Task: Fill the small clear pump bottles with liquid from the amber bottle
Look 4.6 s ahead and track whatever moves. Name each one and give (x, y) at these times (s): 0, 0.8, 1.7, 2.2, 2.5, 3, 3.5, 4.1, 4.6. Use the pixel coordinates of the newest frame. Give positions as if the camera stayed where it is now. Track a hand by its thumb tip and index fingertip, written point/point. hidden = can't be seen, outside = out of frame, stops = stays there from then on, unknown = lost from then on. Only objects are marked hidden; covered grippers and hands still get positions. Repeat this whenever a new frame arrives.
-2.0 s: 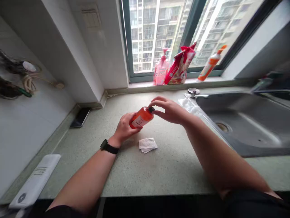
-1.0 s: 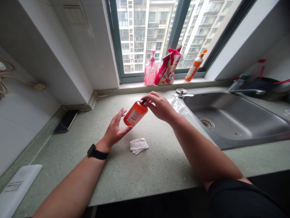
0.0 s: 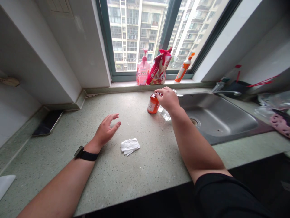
amber bottle: (153, 104) (154, 103) (154, 103) (154, 103) (154, 103) (154, 103) (153, 104) (130, 114) (124, 120)
black bottle cap: (157, 94) (157, 95) (157, 95) (157, 95) (157, 95) (157, 95) (156, 96) (143, 102) (127, 109)
left hand: (120, 123)/(120, 115) (120, 122)/(112, 131) (119, 123)/(109, 132) (116, 119)/(116, 130) (117, 121)/(118, 127) (120, 121)/(117, 133) (109, 112)/(111, 121) (95, 105)/(97, 109) (130, 123)/(123, 109)
right hand: (155, 94)/(154, 93) (129, 112)/(132, 119) (130, 122)/(136, 129) (128, 125)/(132, 131) (129, 127)/(131, 131) (132, 112)/(133, 115) (155, 95)/(155, 93) (133, 99)/(136, 103) (120, 110)/(127, 110)

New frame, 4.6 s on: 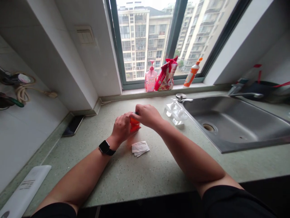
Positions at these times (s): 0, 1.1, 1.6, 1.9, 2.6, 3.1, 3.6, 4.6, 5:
amber bottle: (134, 124) (131, 123) (131, 122) (131, 119) (121, 120) stops
black bottle cap: (136, 113) (134, 113) (135, 114) (138, 102) (153, 119) (153, 121) (153, 121) hidden hidden
small clear square bottle: (177, 118) (177, 118) (177, 118) (177, 118) (177, 118) (178, 118) (178, 118) (141, 132) (142, 133)
white pump head with tube: (180, 111) (180, 111) (180, 111) (180, 111) (180, 111) (181, 111) (181, 112) (146, 127) (145, 127)
folded white tissue: (140, 148) (140, 148) (140, 148) (140, 148) (140, 148) (140, 148) (140, 154) stops
left hand: (139, 127)/(133, 113) (134, 125)/(130, 112) (134, 124)/(130, 112) (133, 124)/(128, 111) (124, 123)/(116, 107) (143, 134)/(143, 129) (145, 151)/(142, 151) (148, 141)/(143, 122) (147, 139)/(142, 121)
right hand: (131, 114)/(136, 115) (131, 113)/(137, 115) (132, 115)/(135, 115) (139, 106)/(137, 104) (153, 123)/(150, 120) (162, 110)/(161, 108) (178, 114)/(181, 113) (143, 129)/(150, 129) (142, 129)/(145, 127)

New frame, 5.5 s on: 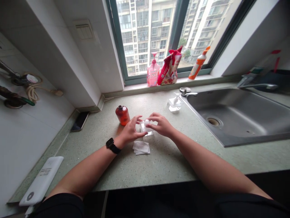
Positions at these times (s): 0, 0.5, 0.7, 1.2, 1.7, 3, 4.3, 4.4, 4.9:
white pump head with tube: (148, 123) (146, 123) (146, 123) (146, 123) (146, 123) (150, 117) (166, 113) (165, 113) (165, 116)
right hand: (145, 125)/(144, 122) (144, 128)/(143, 123) (143, 127)/(141, 120) (143, 129)/(142, 123) (145, 127)/(145, 124) (148, 121)/(148, 117) (165, 116)/(165, 113) (166, 117)/(166, 114) (167, 118)/(165, 115)

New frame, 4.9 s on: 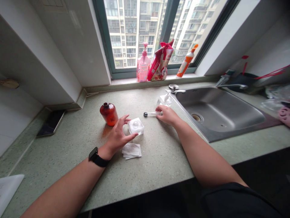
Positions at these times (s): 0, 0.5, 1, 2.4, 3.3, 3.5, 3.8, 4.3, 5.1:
amber bottle: (109, 114) (109, 114) (109, 114) (116, 115) (117, 115) (118, 115) (119, 116) stops
small clear square bottle: (136, 127) (136, 127) (136, 126) (140, 88) (138, 101) stops
left hand: (136, 134)/(129, 115) (136, 134)/(129, 115) (136, 133)/(130, 115) (121, 123)/(113, 111) (122, 123)/(112, 111) (122, 124)/(112, 110) (124, 124)/(113, 110) stops
right hand: (157, 116)/(155, 113) (155, 118)/(153, 113) (145, 129)/(141, 112) (139, 98)/(142, 82) (140, 110)/(137, 94) (141, 111)/(136, 96) stops

